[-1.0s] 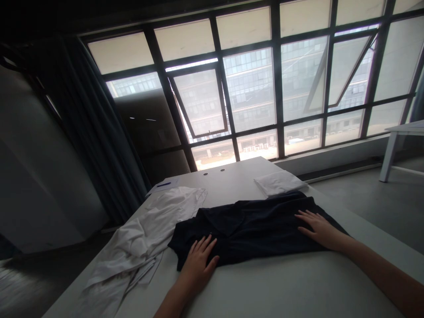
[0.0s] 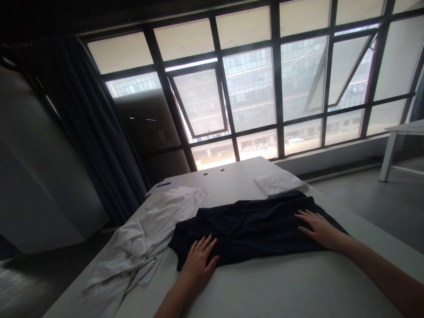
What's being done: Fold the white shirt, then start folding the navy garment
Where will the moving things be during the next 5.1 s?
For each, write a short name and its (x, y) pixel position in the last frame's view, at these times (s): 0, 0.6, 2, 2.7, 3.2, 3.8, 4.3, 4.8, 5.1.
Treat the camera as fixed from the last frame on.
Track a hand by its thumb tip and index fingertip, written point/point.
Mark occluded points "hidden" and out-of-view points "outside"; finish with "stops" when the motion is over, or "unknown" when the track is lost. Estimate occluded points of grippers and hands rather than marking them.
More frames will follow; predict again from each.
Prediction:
navy garment: (255, 230) (255, 230) (255, 230) (254, 233) (261, 257) (258, 257) (259, 258) (258, 252) (258, 255)

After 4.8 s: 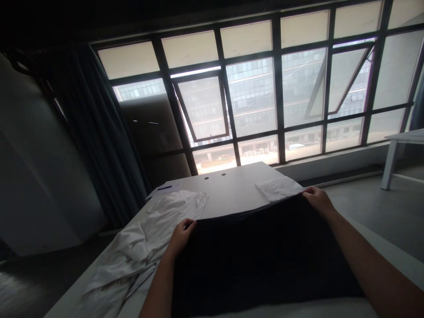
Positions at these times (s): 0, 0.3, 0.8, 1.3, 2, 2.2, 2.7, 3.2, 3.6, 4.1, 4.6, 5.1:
left hand: (198, 221)/(196, 225) (196, 242)/(194, 242) (234, 245)/(237, 235) (244, 248)/(247, 237) (252, 258)/(240, 231) (241, 251)/(230, 230) (218, 238)/(206, 228) (259, 257)/(251, 236) (253, 251)/(245, 233) stops
right hand: (303, 194)/(303, 196) (312, 216)/(312, 216) (308, 219)/(314, 219) (311, 222)/(315, 216) (245, 242)/(246, 227) (246, 240)/(247, 226) unknown

